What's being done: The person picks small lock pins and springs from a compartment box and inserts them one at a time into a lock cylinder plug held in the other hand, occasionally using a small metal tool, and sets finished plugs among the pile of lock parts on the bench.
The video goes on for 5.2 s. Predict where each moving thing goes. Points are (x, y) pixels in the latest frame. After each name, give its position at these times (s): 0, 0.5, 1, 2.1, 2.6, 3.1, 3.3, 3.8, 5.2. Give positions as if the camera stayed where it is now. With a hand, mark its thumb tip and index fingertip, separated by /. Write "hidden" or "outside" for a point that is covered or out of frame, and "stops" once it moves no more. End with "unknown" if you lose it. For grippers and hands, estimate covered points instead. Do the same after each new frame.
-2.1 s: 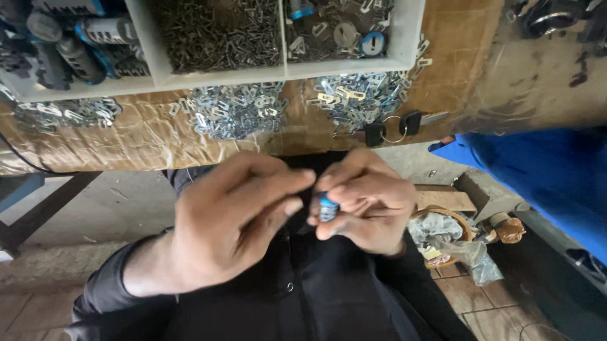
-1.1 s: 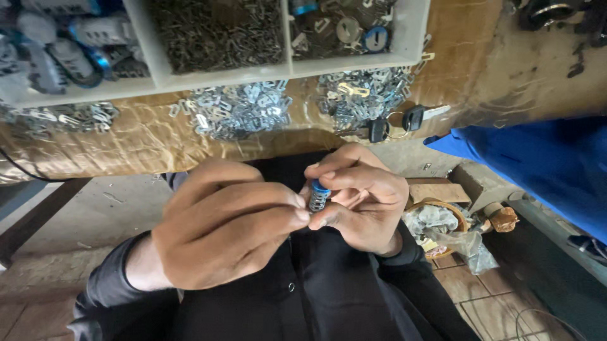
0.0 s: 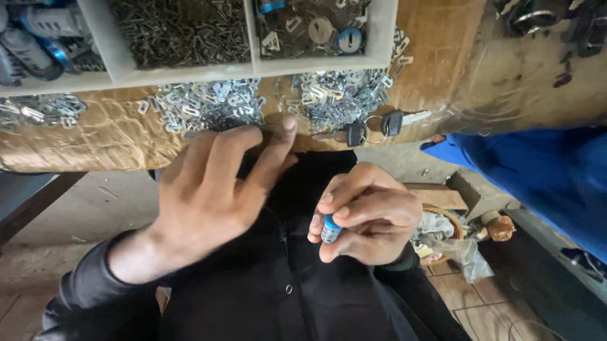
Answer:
grey lock plug with blue cap: (331, 228) (313, 211) (276, 201) (309, 221) (308, 204) (261, 216) (273, 225) (333, 208) (314, 172)
pair of black-headed keys on a ring: (374, 128) (374, 128) (374, 128) (374, 128) (374, 128) (374, 128) (374, 128) (374, 128) (197, 190)
left hand: (291, 159)/(287, 123) (248, 200)/(251, 183) (256, 227)/(246, 213) (255, 154)/(257, 147) (294, 215)/(296, 209) (247, 249)/(248, 238) (264, 239)/(251, 197) (274, 202)/(290, 186) (261, 210)/(227, 182)
right hand: (329, 249)/(341, 213) (307, 235)/(321, 195) (279, 226)/(280, 189) (314, 248)/(316, 208) (305, 228)/(314, 189) (273, 242)/(266, 205) (283, 259)/(274, 212) (334, 236)/(341, 191) (333, 171)/(327, 160)

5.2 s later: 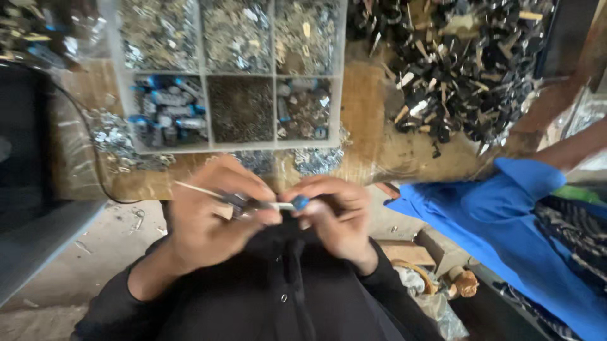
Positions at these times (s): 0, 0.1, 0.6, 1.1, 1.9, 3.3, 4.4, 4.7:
grey lock plug with blue cap: (301, 204) (277, 205) (283, 220) (267, 246) hidden hidden hidden hidden
pair of black-headed keys on a ring: (242, 203) (234, 220) (225, 242) (218, 281) hidden hidden hidden hidden
grey lock plug with blue cap: (283, 108) (283, 108) (283, 108) (283, 108) (313, 101) (278, 122) (275, 117) (271, 117)
left hand: (274, 216)/(259, 199) (268, 230)/(253, 210) (249, 250)/(251, 228) (220, 280)/(246, 264) (240, 124)/(236, 111) (263, 125)/(260, 116) (256, 121)/(250, 106) (255, 126)/(245, 109)
right hand: (313, 204)/(309, 196) (290, 202)/(287, 195) (300, 218)/(308, 211) (270, 244)/(290, 239) (321, 116)/(321, 84) (273, 140)/(294, 112) (275, 133)/(292, 108) (276, 132)/(283, 116)

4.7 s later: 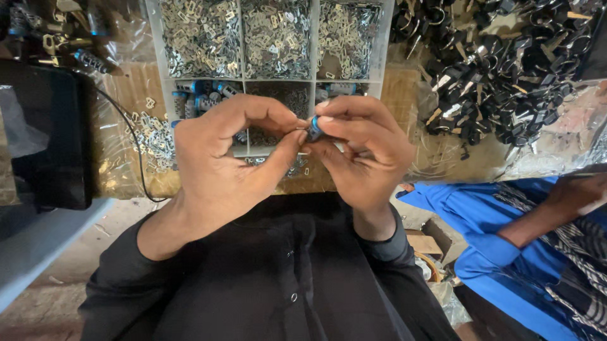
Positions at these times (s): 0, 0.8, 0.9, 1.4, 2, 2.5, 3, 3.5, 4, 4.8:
grey lock plug with blue cap: (314, 128) (329, 119) (325, 121) (335, 114) (330, 114) (322, 123) (320, 128) (316, 122) (326, 115) (326, 118)
left hand: (296, 134)/(287, 118) (308, 129)/(301, 121) (310, 130)/(303, 122) (299, 125)/(297, 111) (295, 108)/(282, 108) (312, 127)/(305, 121) (304, 119)/(301, 107) (302, 128)/(297, 110) (288, 127)/(288, 117) (291, 123)/(288, 110)
right hand: (313, 139)/(323, 125) (316, 137)/(340, 111) (316, 136)/(337, 114) (322, 131)/(344, 104) (316, 130)/(341, 104) (316, 135)/(334, 116) (307, 135)/(333, 119) (308, 136)/(332, 115) (314, 136)/(339, 107) (313, 137)/(336, 113)

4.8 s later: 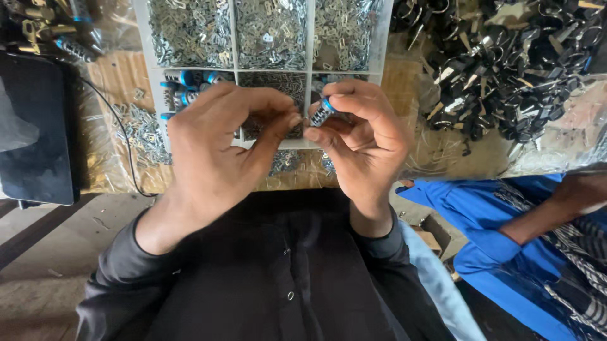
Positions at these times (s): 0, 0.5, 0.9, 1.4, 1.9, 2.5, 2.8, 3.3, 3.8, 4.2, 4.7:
grey lock plug with blue cap: (322, 112) (326, 109) (322, 112) (327, 109) (332, 109) (321, 126) (313, 138) (369, 200) (366, 215) (386, 204) (403, 169)
pair of black-headed keys on a ring: hidden hidden hidden hidden hidden hidden hidden hidden hidden (318, 220) (380, 177)
left hand: (285, 116)/(281, 103) (288, 111)/(292, 102) (287, 111)/(291, 105) (285, 111)/(275, 104) (279, 112)/(277, 105) (301, 129)/(301, 119) (295, 138)/(292, 125) unknown
right hand: (309, 131)/(332, 106) (309, 129)/(337, 105) (308, 129)/(334, 105) (313, 127)/(339, 101) (315, 128)/(342, 101) (310, 136)/(335, 121) (299, 149)/(324, 139) (358, 212)/(382, 199) (353, 224)/(377, 216) (376, 212)/(403, 200) (392, 181)/(427, 171)

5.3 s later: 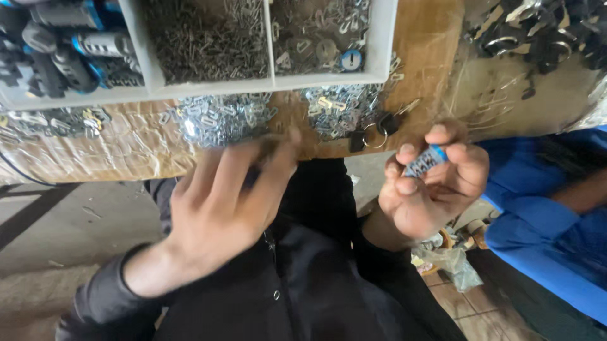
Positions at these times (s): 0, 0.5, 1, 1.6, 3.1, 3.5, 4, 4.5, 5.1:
grey lock plug with blue cap: (425, 161) (251, 227) (226, 224) (218, 223) (282, 213) (314, 212) (310, 211) (307, 208) (331, 211)
left hand: (264, 163)/(278, 143) (148, 185)/(123, 157) (154, 185)/(121, 151) (157, 184)/(136, 161) (227, 217)/(226, 213) (291, 220)/(296, 211) (269, 195)/(270, 179) (294, 219)/(292, 211) (280, 174)/(298, 148)
right hand: (401, 179)/(458, 150) (257, 245)/(253, 213) (229, 249)/(230, 217) (223, 244)/(221, 214) (285, 233)/(288, 195) (315, 227)/(321, 194) (306, 237)/(314, 202) (305, 226)/(313, 191) (330, 235)/(336, 198)

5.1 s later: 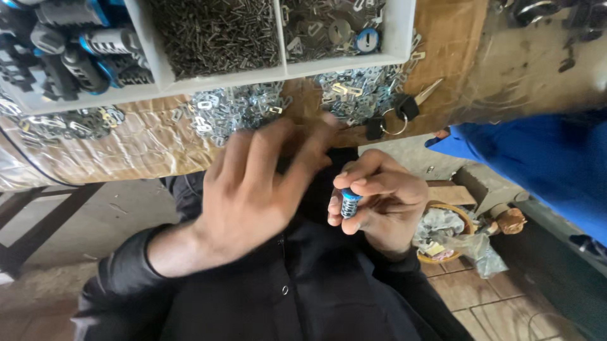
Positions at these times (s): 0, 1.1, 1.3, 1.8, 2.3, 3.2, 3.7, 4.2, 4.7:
grey lock plug with blue cap: (349, 202) (309, 196) (315, 233) (360, 200) (333, 200) (301, 210) (275, 198) (439, 181) (304, 164)
pair of black-headed keys on a ring: (392, 118) (392, 118) (392, 118) (392, 118) (392, 118) (392, 118) (392, 118) (392, 118) (221, 203)
left hand: (296, 166)/(313, 138) (300, 219)/(297, 210) (305, 231)/(318, 218) (299, 175)/(301, 165) (263, 199)/(267, 182) (219, 167)/(224, 156) (255, 224)/(243, 216) (348, 170)/(374, 134) (256, 202)/(232, 188)
right hand: (349, 227)/(354, 188) (313, 213)/(311, 189) (322, 241)/(319, 209) (358, 222)/(367, 187) (332, 221)/(340, 177) (308, 231)/(307, 191) (278, 221)/(275, 184) (446, 203)/(443, 177) (317, 170)/(310, 148)

